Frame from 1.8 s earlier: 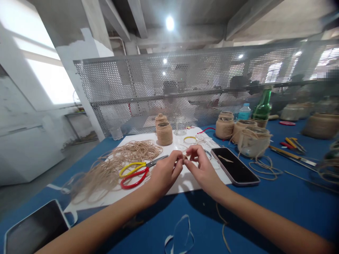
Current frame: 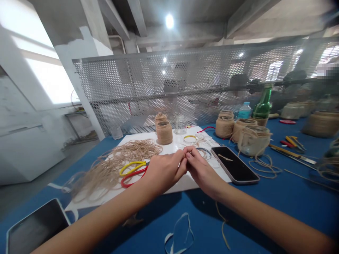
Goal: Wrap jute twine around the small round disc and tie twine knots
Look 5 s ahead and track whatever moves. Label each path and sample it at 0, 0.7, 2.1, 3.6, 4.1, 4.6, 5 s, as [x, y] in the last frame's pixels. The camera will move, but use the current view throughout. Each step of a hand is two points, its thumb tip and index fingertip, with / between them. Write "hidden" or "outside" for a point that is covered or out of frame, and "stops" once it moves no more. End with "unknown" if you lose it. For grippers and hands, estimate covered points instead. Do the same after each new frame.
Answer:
small jute twine knot ball: hidden hidden [184, 173] [184, 178] [181, 172] [179, 167] [176, 166]
left hand: [186, 161]/[181, 159] [183, 160]/[180, 165] [172, 159]/[168, 165] [175, 159]/[173, 166] [175, 156]/[173, 163] [173, 152]/[170, 159] [169, 147]/[166, 156]
right hand: [188, 153]/[185, 157] [187, 154]/[185, 158] [180, 165]/[178, 176] [181, 169]/[179, 181] [177, 171]/[177, 184] [184, 160]/[174, 161] [181, 169]/[177, 166]

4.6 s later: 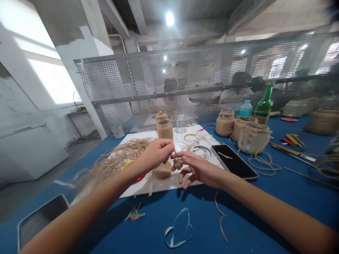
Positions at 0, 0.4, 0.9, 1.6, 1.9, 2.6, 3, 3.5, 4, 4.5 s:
small jute twine knot ball: [178, 164] [175, 162] [180, 156] [181, 157] [183, 158] [181, 156] [181, 159] [184, 160] [177, 153] [180, 155]
left hand: [172, 149]/[169, 156] [169, 145]/[165, 153] [177, 160]/[178, 155] [178, 161]/[179, 160] [178, 163]/[181, 156] [177, 154]/[176, 151] [178, 157]/[179, 156] [181, 158]/[179, 157] [176, 154]/[174, 151] [176, 158]/[175, 154]
right hand: [183, 157]/[173, 158] [180, 165]/[176, 163] [181, 162]/[180, 152] [182, 162]/[185, 160] [181, 161]/[186, 157] [187, 155]/[186, 153] [187, 159]/[187, 160] [190, 157]/[190, 158] [184, 157]/[182, 152] [184, 155]/[182, 151]

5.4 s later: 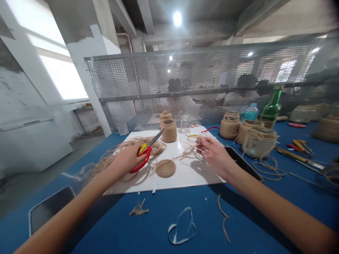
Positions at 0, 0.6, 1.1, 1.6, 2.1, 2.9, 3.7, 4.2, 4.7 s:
small jute twine knot ball: [199, 141] [203, 137] [202, 138] [202, 138] [202, 139] [197, 145] [174, 171] [173, 172] [173, 174]
red and yellow scissors: [148, 147] [177, 163] [182, 157] [181, 157] [172, 149] [144, 154] stops
twine-wrapped round disc: [166, 168] [166, 168] [166, 168] [166, 168] [166, 168] [167, 168] [176, 179] stops
left hand: [146, 154]/[141, 155] [174, 176]/[173, 174] [178, 170]/[176, 169] [178, 168]/[175, 168] [169, 158]/[165, 159] [168, 171]/[169, 154] [173, 177]/[173, 170] [172, 175]/[172, 171] [168, 168]/[175, 166]
right hand: [202, 140]/[203, 140] [206, 137]/[208, 139] [206, 139]/[207, 140] [206, 139]/[206, 139] [205, 140]/[206, 140] [198, 150]/[196, 142] [177, 175]/[175, 171] [186, 166]/[179, 163] [188, 162]/[182, 160]

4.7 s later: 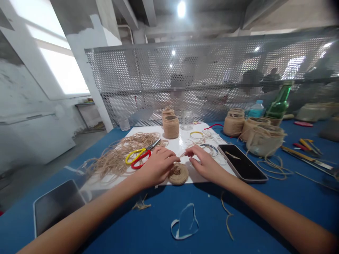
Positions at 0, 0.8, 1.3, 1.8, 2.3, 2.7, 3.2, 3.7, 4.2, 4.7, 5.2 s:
small jute twine knot ball: [176, 170] [175, 167] [169, 162] [164, 158] [159, 154] hidden hidden hidden hidden hidden hidden
yellow tape roll: [197, 135] [197, 135] [197, 135] [197, 135] [194, 128] [197, 120] [192, 129] [196, 134] stops
gray-white tape roll: [209, 150] [209, 150] [209, 150] [209, 150] [209, 150] [209, 150] [209, 150] [209, 150] [205, 149] [198, 141] [202, 138]
left hand: [172, 164]/[179, 162] [175, 167]/[177, 163] [160, 159]/[160, 159] [158, 156]/[166, 152] [156, 150]/[162, 150] [160, 160]/[160, 162] [159, 160]/[160, 160] [158, 160]/[158, 160] [159, 160]/[160, 159] [178, 149]/[180, 146] [197, 142]/[197, 142]
right hand: [192, 159]/[186, 156] [191, 160]/[187, 159] [198, 156]/[194, 157] [197, 137]/[197, 133] [193, 131]/[194, 129] [196, 121]/[197, 120] [192, 125]/[190, 125] [196, 134]/[197, 132] [206, 153]/[205, 156] [198, 144]/[199, 146] [202, 146]/[201, 148]

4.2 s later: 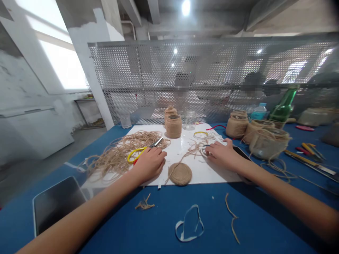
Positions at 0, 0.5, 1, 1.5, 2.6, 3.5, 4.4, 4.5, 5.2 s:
gray-white tape roll: [209, 150] [203, 141] [208, 139] [214, 142] [211, 149] stops
small piece of white tape: hidden hidden hidden hidden [176, 136] [195, 145] [198, 161] stops
left hand: [164, 159]/[165, 158] [186, 149]/[187, 146] [205, 143]/[205, 143] [208, 147]/[208, 146] [173, 155]/[176, 140] [196, 163]/[194, 146] [195, 159]/[193, 165] stops
right hand: [211, 154]/[210, 157] [205, 145]/[206, 147] [210, 147]/[209, 149] [210, 149]/[211, 157] [214, 154]/[214, 158] [202, 163]/[198, 157] stops

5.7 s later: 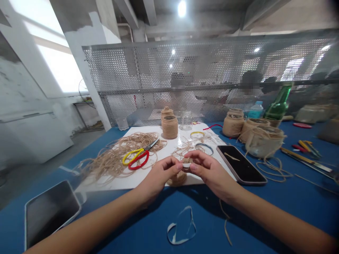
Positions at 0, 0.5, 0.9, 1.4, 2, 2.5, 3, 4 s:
small jute twine knot ball: [186, 164] [186, 166] [184, 164] [183, 168] [183, 171] [182, 170] [181, 171] [181, 173]
left hand: [183, 164]/[178, 171] [182, 164]/[177, 167] [180, 165]/[178, 168] [180, 173]/[180, 176] [179, 174]/[180, 176] [179, 174]/[179, 176] [178, 174]/[179, 177] [177, 176]/[177, 181]
right hand: [190, 166]/[187, 157] [189, 168]/[185, 159] [188, 171]/[183, 158] [189, 174]/[181, 165] [188, 177]/[182, 166] [187, 177]/[182, 166] [186, 177]/[181, 168] [188, 180]/[180, 169]

